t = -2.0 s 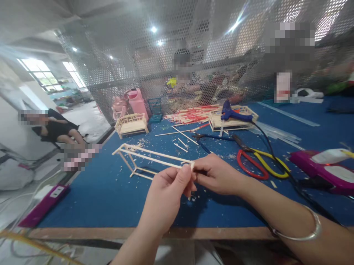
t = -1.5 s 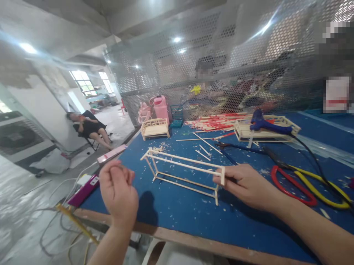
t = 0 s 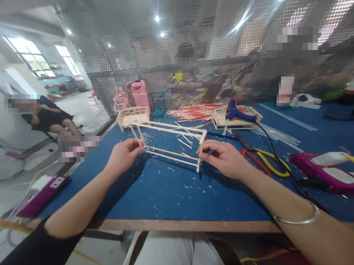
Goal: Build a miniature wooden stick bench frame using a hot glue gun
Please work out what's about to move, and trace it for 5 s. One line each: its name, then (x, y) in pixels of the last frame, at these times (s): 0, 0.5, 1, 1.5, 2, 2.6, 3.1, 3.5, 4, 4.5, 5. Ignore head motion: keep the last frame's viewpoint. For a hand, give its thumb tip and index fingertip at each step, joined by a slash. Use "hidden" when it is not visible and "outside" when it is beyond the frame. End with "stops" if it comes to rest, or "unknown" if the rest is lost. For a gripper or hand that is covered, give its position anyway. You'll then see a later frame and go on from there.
wooden stick bench frame: (169, 145) (168, 150) (164, 157) (167, 168) (170, 167) (171, 169) (169, 162) (166, 164) stops
long wooden stick: hidden hidden hidden hidden hidden (184, 116) (191, 128) (183, 142) (175, 137) (191, 110) (257, 104)
left hand: (144, 146)/(143, 147) (151, 142)/(152, 143) (149, 133)/(147, 138) (154, 141)/(149, 144) (150, 132)/(151, 133) (150, 142)/(149, 136) (149, 137)/(147, 132) (146, 160)/(140, 142) (152, 158)/(153, 170) (190, 142)/(195, 164) (219, 146)/(225, 150)
right hand: (198, 156)/(198, 160) (187, 176)/(185, 179) (183, 184)/(175, 182) (183, 155)/(181, 144) (205, 132)/(200, 132) (189, 123)/(188, 125) (205, 139)/(203, 141) (207, 152)/(198, 150) (216, 147)/(208, 135) (217, 152)/(205, 127) (221, 149)/(222, 159)

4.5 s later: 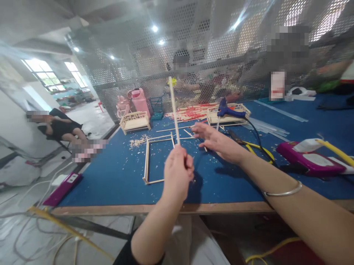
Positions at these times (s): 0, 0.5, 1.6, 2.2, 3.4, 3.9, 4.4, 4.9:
long wooden stick: (174, 112) (226, 103) (173, 179) (171, 176) hidden hidden (176, 164) (171, 164)
blue-handled cutting pliers: (201, 135) (201, 135) (201, 135) (201, 135) (201, 135) (201, 135) (199, 133) (198, 125)
left hand: (175, 137)/(181, 155) (200, 139)/(207, 142) (142, 183)/(146, 173) (150, 179)/(150, 181) (174, 206)/(180, 194) (187, 194)/(191, 209) (172, 174)/(174, 184) (169, 176)/(171, 184)
right hand: (200, 145)/(192, 125) (202, 142)/(206, 151) (194, 181)/(204, 186) (191, 175)/(195, 181) (181, 191)/(190, 194) (187, 196)/(196, 202) (199, 133)/(206, 141) (199, 123)/(205, 131)

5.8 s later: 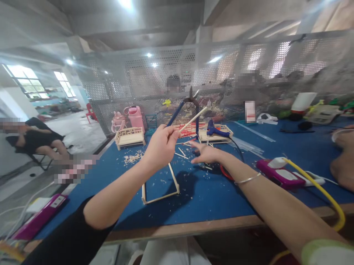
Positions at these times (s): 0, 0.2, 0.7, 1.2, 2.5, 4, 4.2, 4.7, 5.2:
long wooden stick: (192, 120) (183, 121) (195, 133) (189, 133) (179, 139) (195, 170) stops
short wooden stick offcut: hidden hidden hidden hidden hidden (192, 127) (184, 133) (172, 135) (173, 184)
blue-handled cutting pliers: (188, 110) (180, 113) (198, 125) (203, 129) (183, 151) (195, 142) (190, 149) (191, 154) (190, 158)
left hand: (176, 131)/(180, 141) (170, 132)/(173, 140) (191, 141)/(189, 150) (187, 142)/(184, 149) (174, 144)/(173, 154) (171, 132)/(171, 128) (185, 138)/(185, 136) (172, 137)/(173, 142) (165, 187)/(173, 184)
right hand: (190, 161)/(186, 145) (192, 146)/(190, 145) (207, 137)/(188, 131) (207, 149)/(192, 131) (191, 165)/(187, 160) (202, 154)/(197, 146) (196, 159)/(191, 151) (189, 148)/(192, 135) (176, 190)/(171, 186)

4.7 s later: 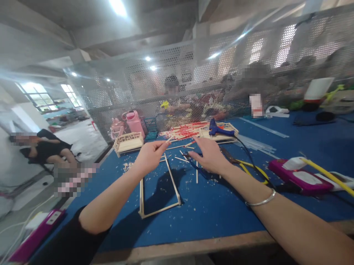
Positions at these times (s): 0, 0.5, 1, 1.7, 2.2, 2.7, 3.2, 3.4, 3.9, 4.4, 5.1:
long wooden stick: (197, 173) (197, 173) (197, 173) (197, 173) (197, 173) (195, 178) (194, 169) (201, 168) (179, 205) (174, 178) (164, 207)
short wooden stick offcut: (169, 139) (172, 196) (174, 183) (171, 185) (188, 164) (185, 167) stops
left hand: (168, 143)/(171, 147) (161, 200)/(172, 196) (138, 210)/(127, 194) (136, 212)/(135, 199) (137, 211)/(135, 199) (138, 212)/(136, 200) (138, 221)/(138, 201) (137, 219)/(135, 202) (167, 226)/(178, 219) (116, 205)/(109, 191) (150, 213)/(149, 213)
right hand: (189, 152)/(191, 137) (174, 204)/(170, 198) (184, 179)/(183, 178) (186, 172)/(184, 173) (200, 172)/(196, 167) (197, 177)/(196, 180) (192, 170)/(194, 172) (195, 153)/(194, 152) (185, 184)/(190, 181) (189, 177)/(193, 180) (180, 201)/(183, 205)

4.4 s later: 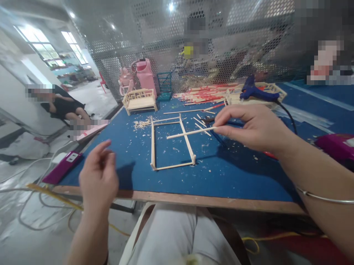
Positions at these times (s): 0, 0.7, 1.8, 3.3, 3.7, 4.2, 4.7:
long wooden stick: (191, 132) (173, 162) (169, 164) (164, 163) (170, 141) (177, 113) (179, 115)
blue-handled cutting pliers: (215, 121) (215, 121) (215, 121) (215, 121) (215, 121) (215, 121) (229, 106)
left hand: (124, 155)/(116, 141) (158, 166)/(157, 166) (158, 168)/(157, 161) (148, 165)/(137, 148) (185, 154)/(193, 151) (184, 113)/(189, 121) (185, 115)/(191, 120)
right hand: (211, 134)/(215, 138) (192, 159)/(196, 163) (186, 162)/(189, 165) (185, 156)/(185, 158) (190, 144)/(183, 140) (209, 137)/(216, 120) (228, 109)/(221, 105)

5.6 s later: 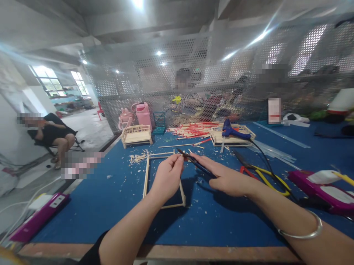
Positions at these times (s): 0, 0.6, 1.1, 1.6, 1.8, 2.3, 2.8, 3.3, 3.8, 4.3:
long wooden stick: (180, 157) (184, 158) (184, 159) (185, 158) (187, 161) (191, 170) (164, 206) (165, 206) (169, 204) (166, 207)
blue-handled cutting pliers: (195, 163) (195, 163) (196, 164) (202, 149) (216, 142) (208, 160) stops
left hand: (183, 156)/(190, 160) (185, 159)/(193, 160) (185, 159)/(191, 166) (190, 158)/(191, 166) (190, 164)/(195, 166) (187, 173)/(190, 160) (131, 208)/(130, 186) (154, 210)/(155, 205) (151, 207)/(152, 208) (152, 210)/(152, 203)
right hand: (210, 181)/(189, 155) (199, 173)/(193, 168) (201, 174)/(200, 177) (205, 167)/(199, 162) (209, 151)/(212, 146) (197, 171)/(191, 171) (182, 202)/(182, 207) (181, 202)/(181, 210) (185, 205)/(185, 202) (184, 202)/(184, 207)

